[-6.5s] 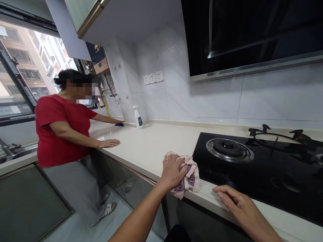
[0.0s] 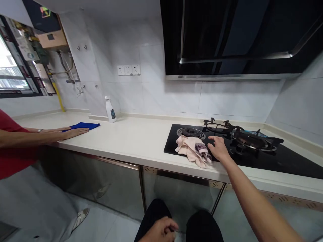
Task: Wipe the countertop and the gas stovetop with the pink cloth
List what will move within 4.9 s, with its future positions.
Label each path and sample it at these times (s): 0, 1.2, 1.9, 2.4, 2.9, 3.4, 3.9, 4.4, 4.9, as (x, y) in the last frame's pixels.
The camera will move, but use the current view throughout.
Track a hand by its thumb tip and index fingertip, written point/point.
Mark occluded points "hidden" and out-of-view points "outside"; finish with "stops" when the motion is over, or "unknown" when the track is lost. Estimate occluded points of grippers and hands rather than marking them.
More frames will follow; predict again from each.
pink cloth: (194, 150) (174, 152) (215, 159) (175, 156) (232, 165) (210, 164) (173, 158) (230, 168) (189, 161)
left hand: (175, 235)/(178, 230) (164, 145)/(165, 143) (167, 147)/(165, 147) (163, 144)/(164, 147) (166, 145)/(165, 147) (167, 147)/(165, 147) (162, 144)/(163, 147) (165, 147)/(164, 147) (165, 148)/(165, 147)
right hand: (205, 139)/(208, 136) (167, 154)/(170, 146) (206, 157)/(209, 151) (167, 160)/(168, 152) (231, 164)/(230, 160) (202, 163)/(203, 157) (169, 169)/(167, 158) (230, 176)/(228, 165) (178, 164)/(182, 156)

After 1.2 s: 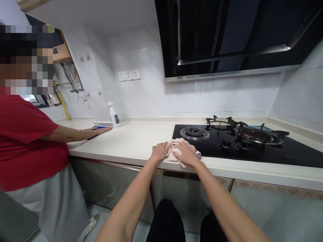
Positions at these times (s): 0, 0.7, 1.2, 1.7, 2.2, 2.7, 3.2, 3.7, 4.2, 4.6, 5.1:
pink cloth: (180, 152) (221, 156) (182, 155) (239, 161) (217, 161) (179, 158) (237, 164) (196, 159) (191, 155) (195, 159) (200, 160)
left hand: (169, 145)/(170, 143) (172, 147)/(171, 147) (169, 145)/(169, 148) (171, 145)/(171, 148) (172, 147)/(171, 148) (168, 145)/(169, 147) (171, 147)/(170, 148) (171, 148)/(170, 148) (171, 149)/(170, 148) (170, 149)/(170, 146) (205, 156)/(200, 147)
right hand: (174, 154)/(175, 146) (212, 155)/(214, 149) (174, 159)/(175, 152) (238, 160)/(236, 157) (208, 161)/(209, 155) (177, 169)/(174, 158) (238, 172)/(235, 161) (185, 163)/(188, 155) (197, 137)/(200, 135) (212, 145)/(213, 142) (220, 156)/(216, 153)

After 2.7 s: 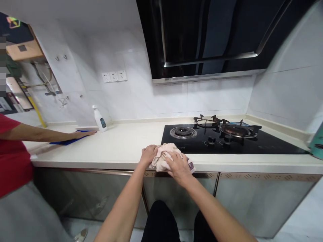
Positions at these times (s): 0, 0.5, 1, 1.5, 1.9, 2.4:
pink cloth: (170, 158) (222, 158) (186, 158) (180, 154) (185, 158) (189, 158)
left hand: (158, 146)/(159, 149) (161, 149)/(161, 149) (161, 149)/(161, 149) (161, 150)/(161, 149) (160, 150)/(160, 148) (193, 154)/(189, 146)
right hand: (168, 169)/(164, 158) (223, 166)/(220, 156) (176, 162)/(178, 155) (185, 136)/(188, 134) (200, 142)/(200, 139) (207, 152)/(203, 150)

